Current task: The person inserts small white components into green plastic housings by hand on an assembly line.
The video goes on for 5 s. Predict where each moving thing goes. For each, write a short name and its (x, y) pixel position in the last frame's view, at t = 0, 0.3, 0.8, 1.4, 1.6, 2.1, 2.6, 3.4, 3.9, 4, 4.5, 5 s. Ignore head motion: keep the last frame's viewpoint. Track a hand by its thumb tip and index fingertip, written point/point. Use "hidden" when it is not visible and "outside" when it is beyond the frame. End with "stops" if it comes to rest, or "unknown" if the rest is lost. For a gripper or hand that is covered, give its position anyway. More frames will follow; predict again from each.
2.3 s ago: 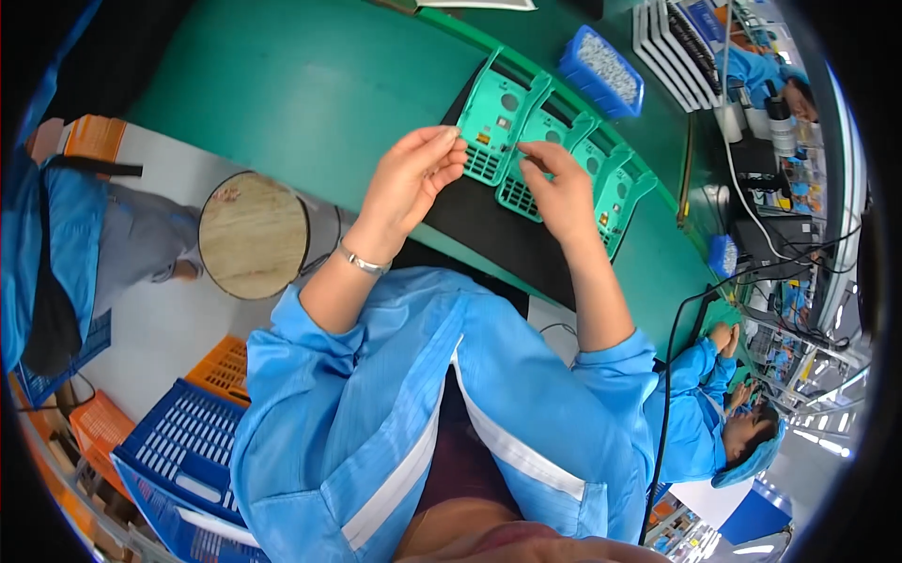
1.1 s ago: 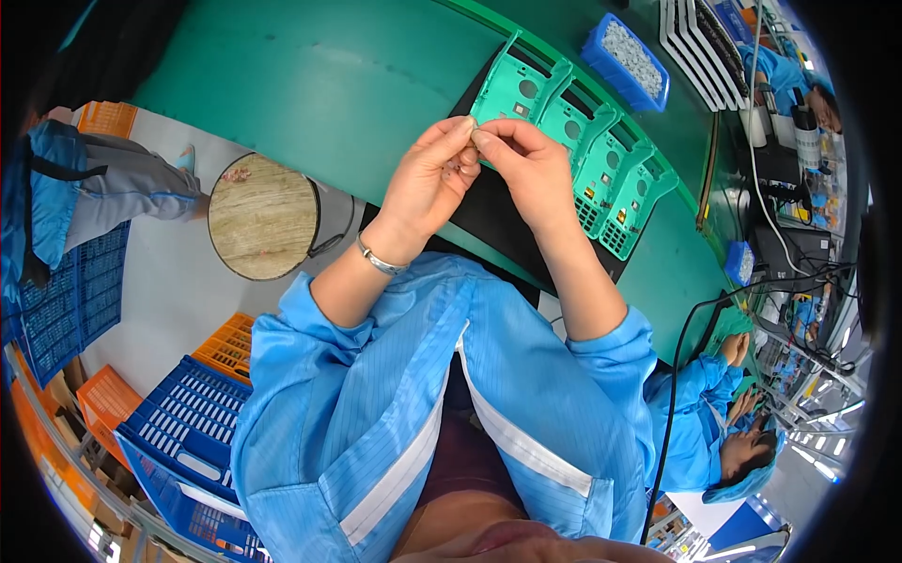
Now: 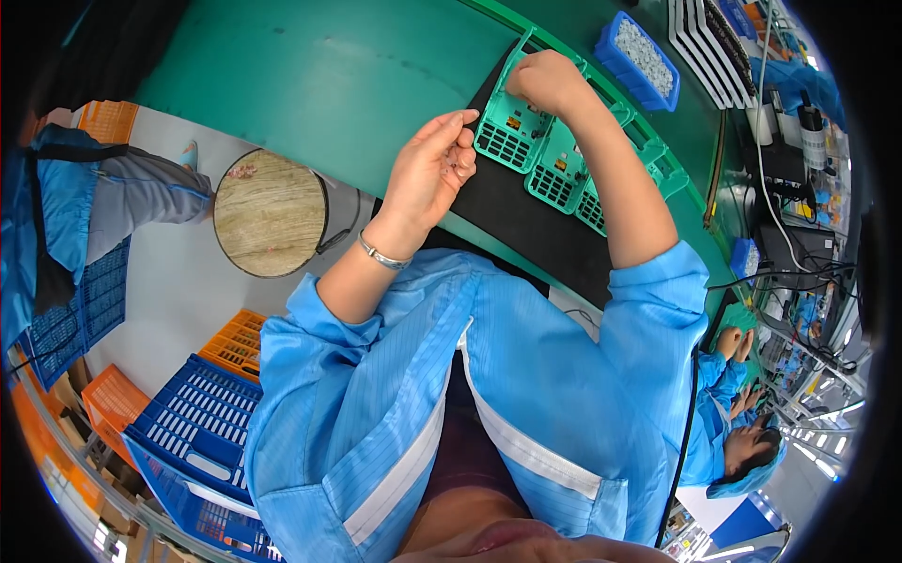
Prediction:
black mat with four green housings: (561, 172) (561, 172) (561, 172) (602, 202) (598, 211) (638, 287) (690, 258) (709, 262) stops
left hand: (455, 118)/(474, 116) (460, 115)/(479, 113) (446, 91)/(464, 92) (484, 145)/(481, 118) (494, 167)/(498, 152) (652, 235)/(655, 224) (674, 140)/(669, 133) (585, 5)/outside (625, 154)/(628, 156) (616, 153)/(621, 157) (624, 166)/(627, 161) (614, 202)/(621, 170)
right hand: (513, 85)/(519, 89) (519, 81)/(520, 86) (532, 107)/(519, 77) (693, 251)/(705, 237) (685, 270)/(681, 259) (699, 359)/(702, 342) (699, 343)/(699, 332) (699, 291)/(705, 284) (641, 238)/(641, 228) (633, 234)/(634, 225) (625, 212)/(624, 215) (653, 217)/(644, 213)

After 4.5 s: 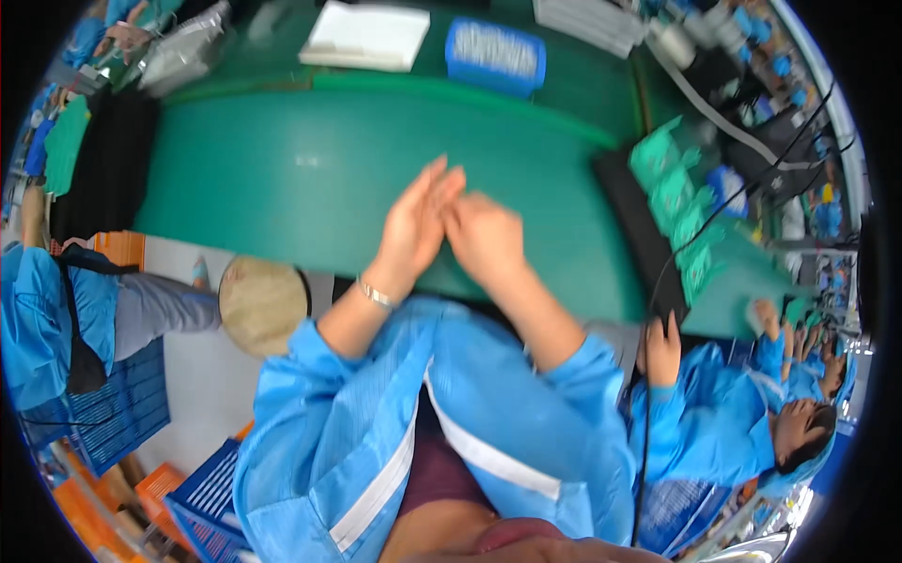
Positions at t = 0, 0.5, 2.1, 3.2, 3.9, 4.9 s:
small white component: hidden (504, 196) (512, 192) (488, 188) (493, 189) (491, 180)
left hand: (430, 173)/(452, 163) (436, 207)/(443, 175) (453, 187)/(459, 174) (427, 193)/(431, 181) (434, 195)/(442, 189) (444, 196)/(451, 192)
right hand: (456, 210)/(464, 213) (503, 199)/(499, 199) (517, 198)/(517, 196) (494, 193)/(495, 192) (499, 194)/(499, 193) (498, 184)/(497, 185)

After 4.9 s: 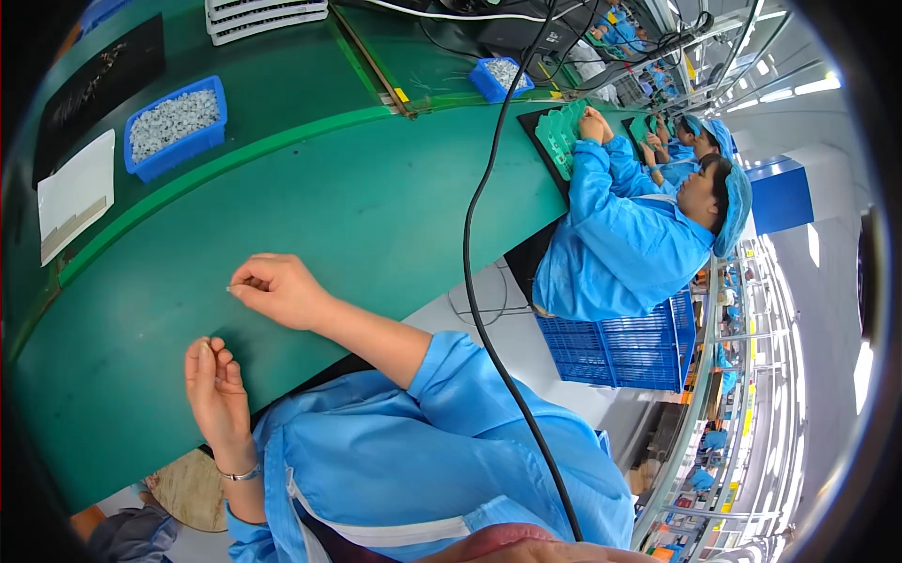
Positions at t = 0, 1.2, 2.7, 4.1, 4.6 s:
black mat with four green housings: hidden (99, 478) (234, 331) (234, 314) (234, 314)
small white component: (230, 289) (235, 364) (281, 241) hidden hidden
right hand: (238, 288)/(240, 286) (243, 365)/(242, 363) (286, 240)/(291, 236) (265, 334)/(258, 320) (237, 404)/(236, 391)

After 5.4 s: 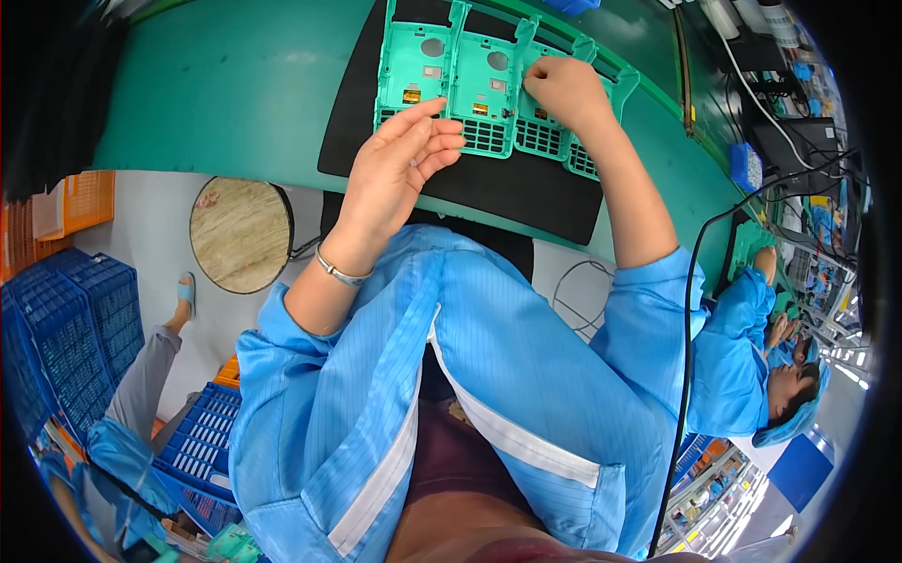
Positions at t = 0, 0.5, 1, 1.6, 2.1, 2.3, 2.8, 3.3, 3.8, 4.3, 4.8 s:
left hand: (423, 109)/(445, 112) (412, 101)/(423, 96) (396, 100)/(409, 93) (393, 103)/(408, 95) (404, 115)/(416, 111) (406, 114)/(419, 111) (373, 122)/(395, 114) (336, 113)/(356, 104) (314, 111)/(328, 104) (321, 97)/(331, 88) (323, 97)/(336, 89)
right hand: (527, 86)/(528, 87) (547, 105)/(534, 85) (539, 109)/(526, 85) (494, 118)/(485, 97) (454, 130)/(448, 117) (438, 127)/(436, 118) (451, 81)/(461, 81) (453, 78)/(456, 78) (450, 79)/(454, 77) (456, 85)/(457, 73) (466, 101)/(447, 73)

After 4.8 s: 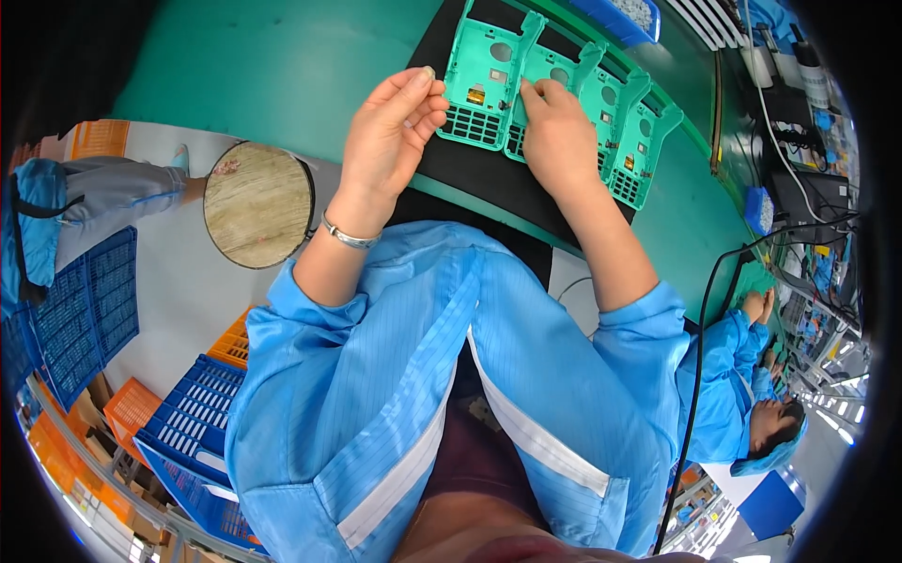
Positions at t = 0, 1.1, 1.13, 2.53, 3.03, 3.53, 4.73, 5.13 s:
black mat with four green housings: (536, 134) (536, 134) (536, 134) (536, 134) (568, 134) (650, 205) (749, 293) (749, 293)
left hand: (418, 78)/(429, 74) (415, 92)/(429, 90) (416, 93)/(429, 91) (392, 89)/(407, 73) (430, 82)/(424, 67) (579, 168)/(578, 155) (598, 122)/(609, 126) (582, 61)/(597, 64)
right hand: (541, 114)/(528, 84) (450, 104)/(451, 100) (449, 104)/(449, 100) (469, 86)/(454, 55) (689, 193)/(696, 178) (716, 248)/(721, 233) (682, 16)/(678, 11) (704, 32)/(697, 23)

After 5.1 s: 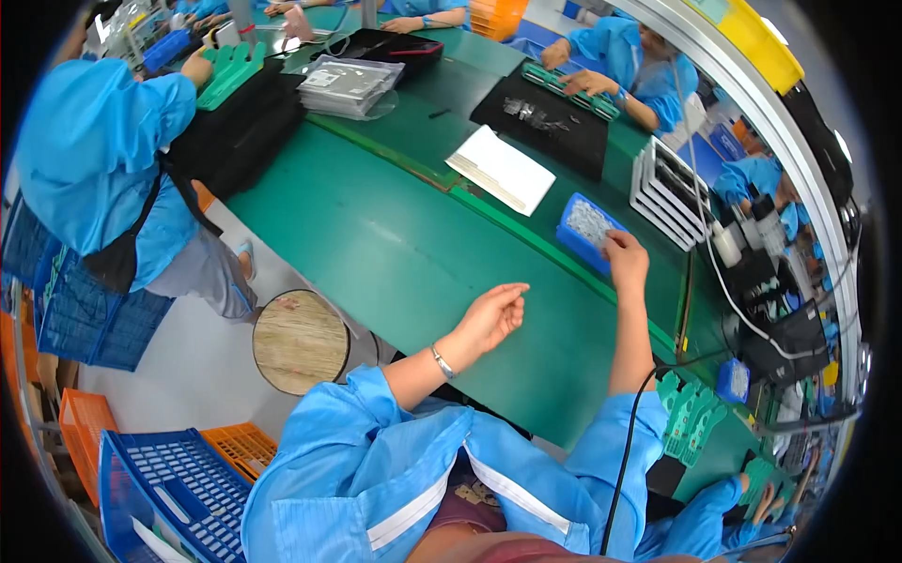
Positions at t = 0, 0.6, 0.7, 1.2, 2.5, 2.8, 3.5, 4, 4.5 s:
left hand: (518, 287)/(529, 287) (537, 304)/(542, 289) (538, 300)/(543, 286) (549, 305)/(556, 292) (546, 306)/(549, 303) (545, 307)/(548, 304) (530, 309)/(537, 305) (524, 299)/(530, 300) (533, 318)/(537, 320)
right hand: (609, 240)/(607, 233) (571, 339)/(572, 327) (556, 354)/(557, 340) (558, 350)/(557, 339) (557, 349)/(555, 340) (557, 349)/(555, 339) (549, 352)/(548, 342) (542, 319)/(539, 312) (545, 328)/(546, 326)

